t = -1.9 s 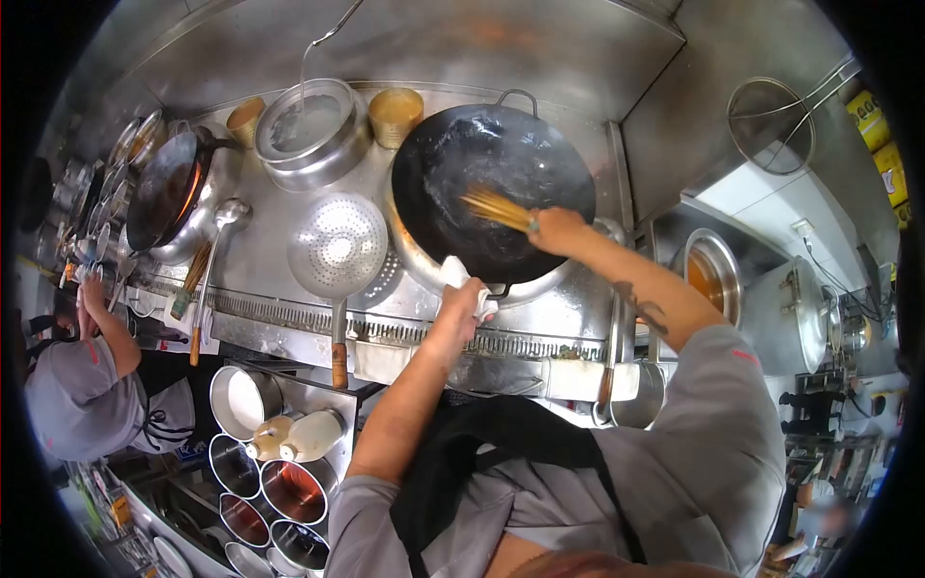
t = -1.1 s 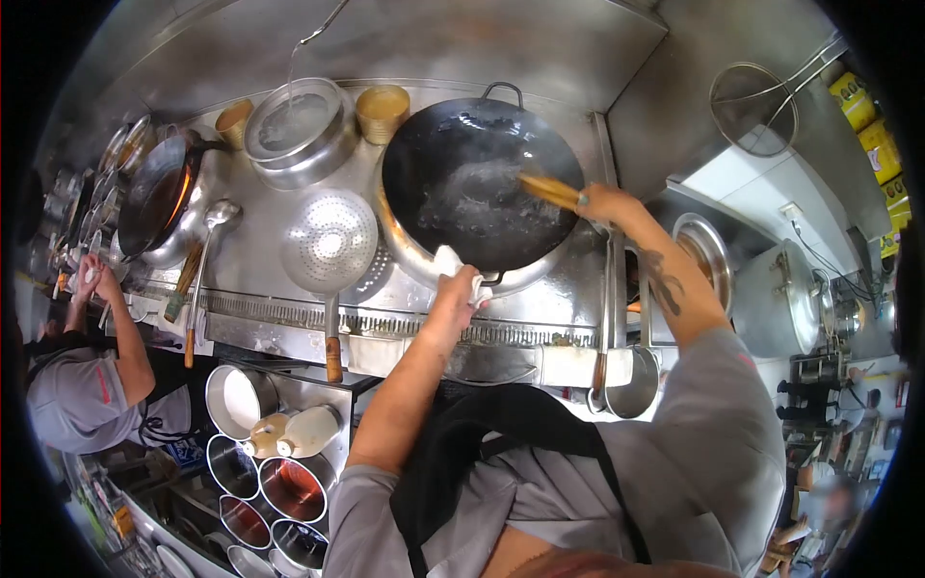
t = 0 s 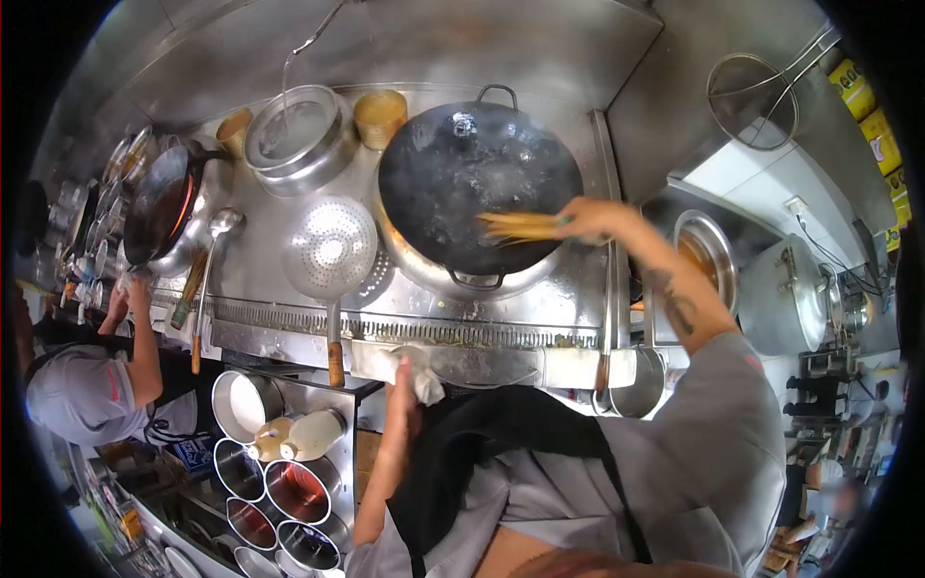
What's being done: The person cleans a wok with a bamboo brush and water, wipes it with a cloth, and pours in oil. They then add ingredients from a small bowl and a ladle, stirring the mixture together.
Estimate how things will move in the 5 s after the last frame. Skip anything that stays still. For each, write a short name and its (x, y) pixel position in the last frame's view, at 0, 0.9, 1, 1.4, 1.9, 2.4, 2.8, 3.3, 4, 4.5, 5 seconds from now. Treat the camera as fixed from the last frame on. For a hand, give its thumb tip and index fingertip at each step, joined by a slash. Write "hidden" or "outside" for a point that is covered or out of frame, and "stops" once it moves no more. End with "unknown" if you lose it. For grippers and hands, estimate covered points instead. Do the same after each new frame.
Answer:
black wok: (480, 188) (480, 188) (480, 188) (480, 188) (480, 188) (480, 188) (480, 188) (484, 188) (479, 218) (506, 202) (572, 199)
bamboo wok brush: (535, 227) (548, 201) (528, 159) (524, 149) (557, 179) (475, 176) (547, 186) (578, 336) (626, 277) (508, 265) (612, 169)
small white cloth: (421, 377) (376, 412) (381, 399) (376, 417) (370, 414) (397, 416) (446, 349) (479, 294) (425, 307) (461, 280) (585, 288)
left hand: (403, 358)/(415, 356) (370, 405)/(377, 395) (375, 396)/(380, 384) (368, 418)/(373, 405) (360, 415)/(370, 402) (384, 417)/(393, 402) (407, 328)/(438, 321) (464, 261)/(471, 265) (439, 307)/(436, 304) (479, 287)/(459, 270) (574, 299)/(547, 252)
right hand: (559, 232)/(563, 222) (568, 213)/(575, 203) (540, 183)/(549, 173) (537, 173)/(544, 163) (570, 205)/(573, 192) (490, 202)/(496, 196) (560, 209)/(568, 193) (584, 344)/(572, 348) (642, 311)/(623, 308) (530, 294)/(513, 288) (629, 173)/(609, 181)

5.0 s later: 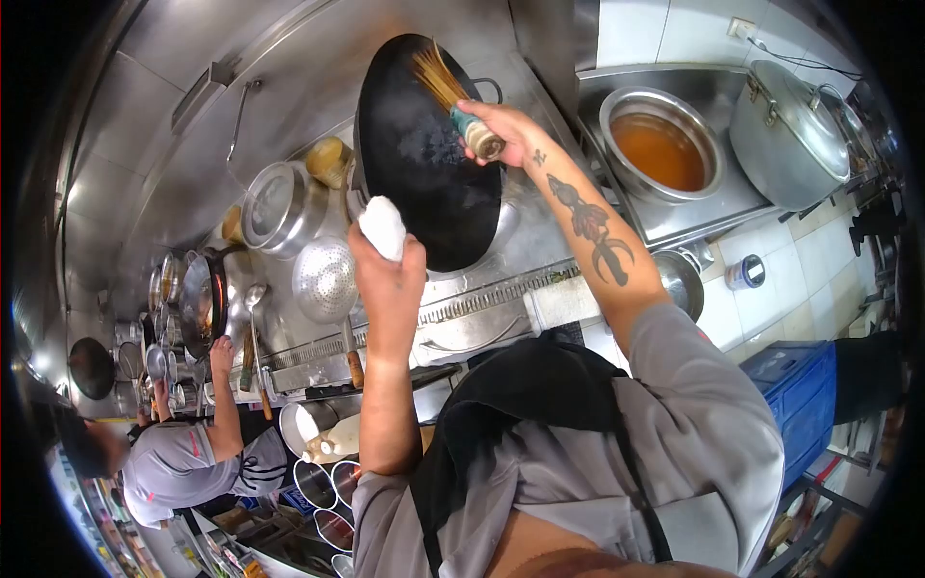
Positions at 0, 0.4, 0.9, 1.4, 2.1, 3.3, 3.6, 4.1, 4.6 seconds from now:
black wok: (429, 153) (399, 184) (409, 189) (414, 174) stops
bamboo wok brush: (457, 105) (504, 230) (555, 240) (554, 258) stops
small white cloth: (382, 228) (332, 274) (404, 282) (417, 256) (427, 336) (408, 342) (401, 350) stops
long steel ladle with wooden handle: (566, 216) (566, 216) (566, 216) (565, 215) (353, 166) (257, 204) (318, 194) (390, 139) (346, 171)
left hand: (409, 239)/(371, 215) (348, 271)/(329, 258) (408, 269)/(409, 268) (416, 245)/(419, 245) (404, 353)/(380, 338) (386, 357)/(357, 337) (420, 277)/(405, 255) (437, 253)/(438, 250) (419, 287)/(410, 275)
right hand: (456, 102)/(454, 119) (526, 263)/(528, 248) (560, 265)/(569, 255) (596, 278)/(605, 271) (403, 189)/(406, 181) (277, 182)/(274, 196) (365, 169)/(354, 183) (455, 186)/(451, 171) (409, 200)/(409, 191)

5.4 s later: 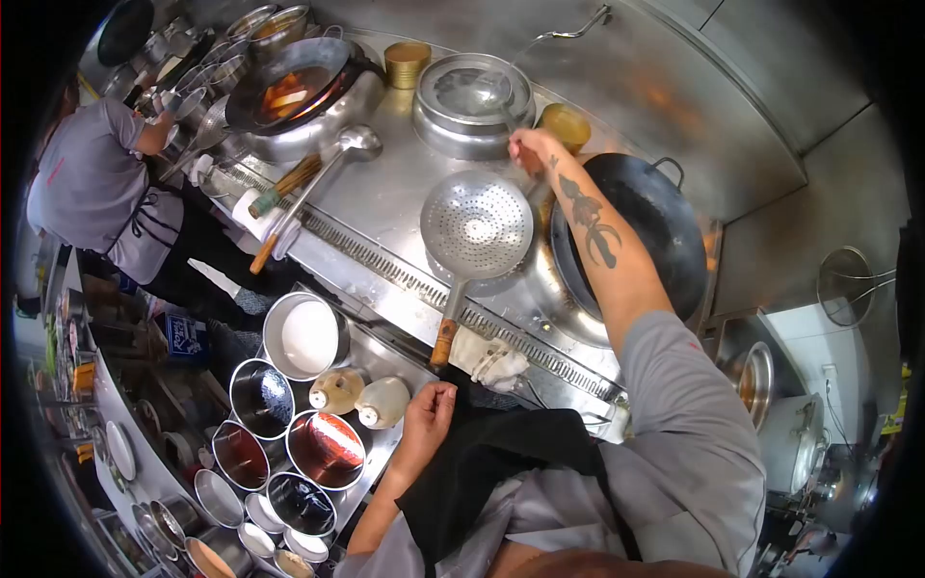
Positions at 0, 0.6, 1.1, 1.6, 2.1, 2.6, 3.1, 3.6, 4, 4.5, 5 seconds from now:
long steel ladle with wooden handle: (513, 127) (671, 205) (700, 294) (689, 318) (661, 367) (679, 344) (710, 338) (736, 367) (720, 359) (717, 357) (728, 358)
small steel bowl: hidden hidden hidden outside outside outside (305, 572) (672, 277) (648, 220) (651, 216) (648, 228)
left hand: (454, 392)/(454, 392) (554, 444)/(557, 424) (582, 510)/(585, 492) outside outside outside outside (656, 316)/(647, 325) (635, 242)/(639, 234) (638, 242)/(641, 234) (631, 248)/(622, 256)
right hand: (507, 141)/(505, 147) (691, 223)/(672, 218) (692, 327)/(688, 320) (683, 368)/(688, 343) (608, 392)/(608, 377) (672, 355)/(671, 349) (709, 378)/(709, 366) (718, 415)/(716, 405) (703, 403)/(701, 397) (705, 399)/(703, 392) (713, 423)/(712, 397)

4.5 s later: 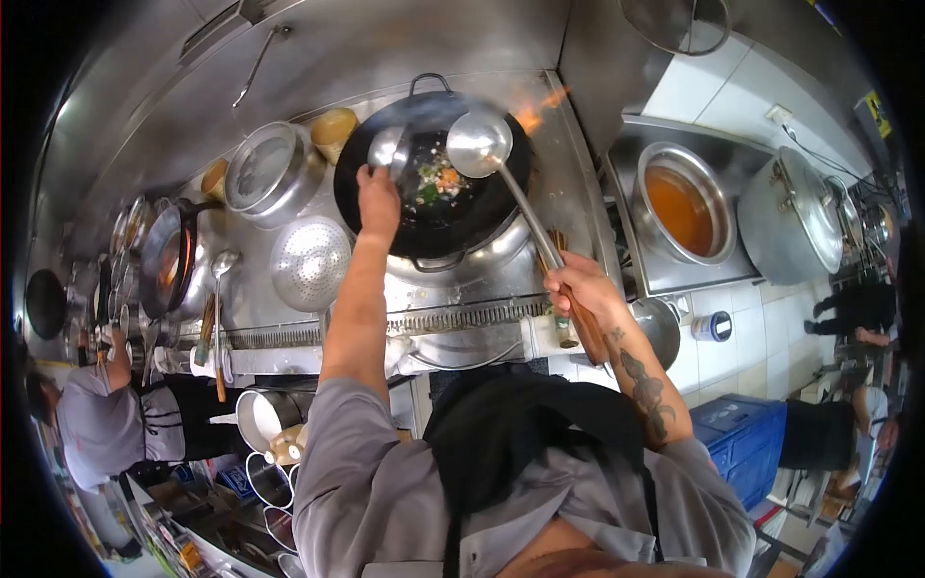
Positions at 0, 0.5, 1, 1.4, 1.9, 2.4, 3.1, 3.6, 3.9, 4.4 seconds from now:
long steel ladle with wooden handle: (532, 221) (540, 213) (517, 225) (497, 224) (522, 213) (529, 225) (545, 224) (494, 257) (400, 388) (365, 497)
small steel bowl: (389, 152) (377, 171) (369, 198) (381, 192) (408, 185) (402, 156) (339, 193) (338, 306) (313, 443) outside
left hand: (395, 181)/(395, 172) (373, 200)/(372, 213) (369, 219)/(366, 232) (371, 204)/(369, 212) (394, 198)/(392, 205) (398, 189)/(397, 182) (337, 224)/(335, 235) (350, 326)/(349, 320) (335, 446)/(339, 447) outside
right hand: (551, 275)/(546, 268) (583, 295)/(564, 266) (531, 266)/(525, 259) (529, 262)/(518, 255) (539, 274)/(529, 246) (556, 281)/(556, 279) (578, 303)/(566, 269) (584, 347)/(551, 320) (526, 406)/(493, 396) (435, 493)/(409, 483)

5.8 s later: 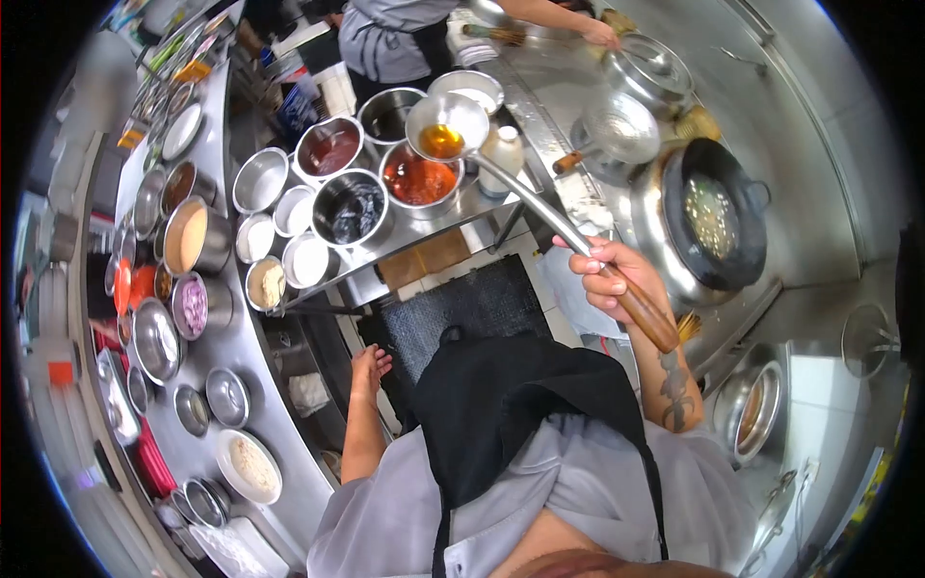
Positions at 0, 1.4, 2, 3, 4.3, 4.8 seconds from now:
long steel ladle with wooden handle: (541, 210) (742, 266) (727, 270) (734, 270) (730, 276) (737, 266)
large white towel: (575, 296) hidden (589, 280) (585, 281) stops
left hand: (374, 344)/(377, 346) (570, 257)/(559, 247) (550, 267)/(544, 263) (535, 268)/(529, 263) (526, 271)/(525, 264) (523, 271)/(521, 265)
right hand: (599, 252)/(563, 241) (733, 294)/(729, 290) (711, 292)/(715, 288) (720, 290)/(721, 288) (710, 300)/(707, 300) (718, 297)/(724, 289)

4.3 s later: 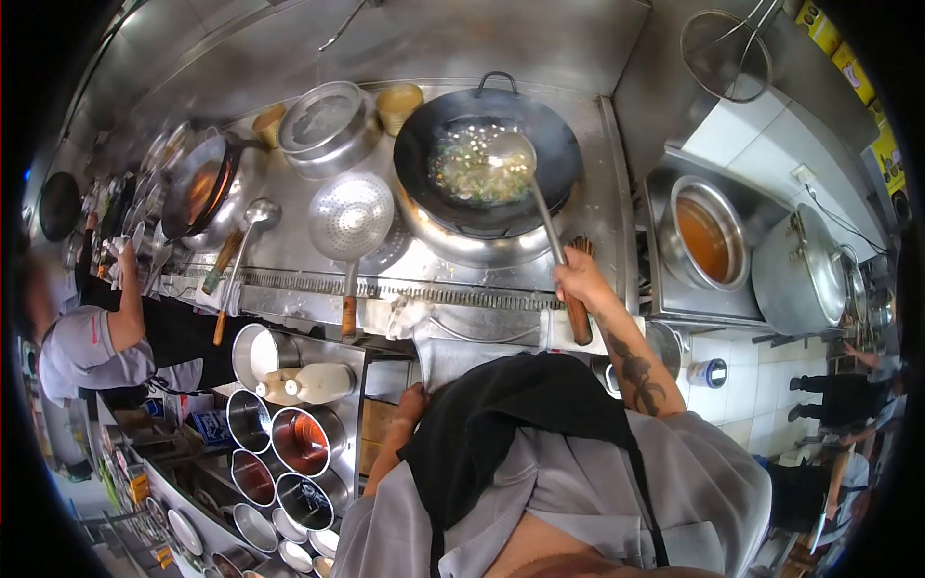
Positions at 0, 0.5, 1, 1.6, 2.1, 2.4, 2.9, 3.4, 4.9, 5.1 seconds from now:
long steel ladle with wooden handle: (546, 221) (538, 213) (541, 217) (522, 222) (552, 219) (587, 203) (644, 235) (627, 280) (614, 314) (614, 314)
large white towel: (462, 358) (464, 358) (462, 359) (465, 359) (463, 359) (464, 358) (468, 364) (477, 368) (467, 370) (470, 384)
left hand: (429, 396)/(423, 391) (428, 396)/(424, 392) (428, 387)/(423, 387) (429, 395)/(422, 394) (432, 391)/(427, 391) (437, 382)/(429, 384) (461, 390)/(451, 389) (471, 402)/(465, 400) (448, 376)/(470, 374) (467, 390)/(475, 390)
right hand: (553, 268)/(552, 265) (553, 266)/(553, 243) (568, 270)/(567, 240) (526, 257)/(525, 255) (557, 261)/(556, 249) (590, 260)/(598, 230) (626, 292)/(638, 269) (613, 324)/(624, 305) (464, 420)/(460, 409) (500, 402)/(494, 385)

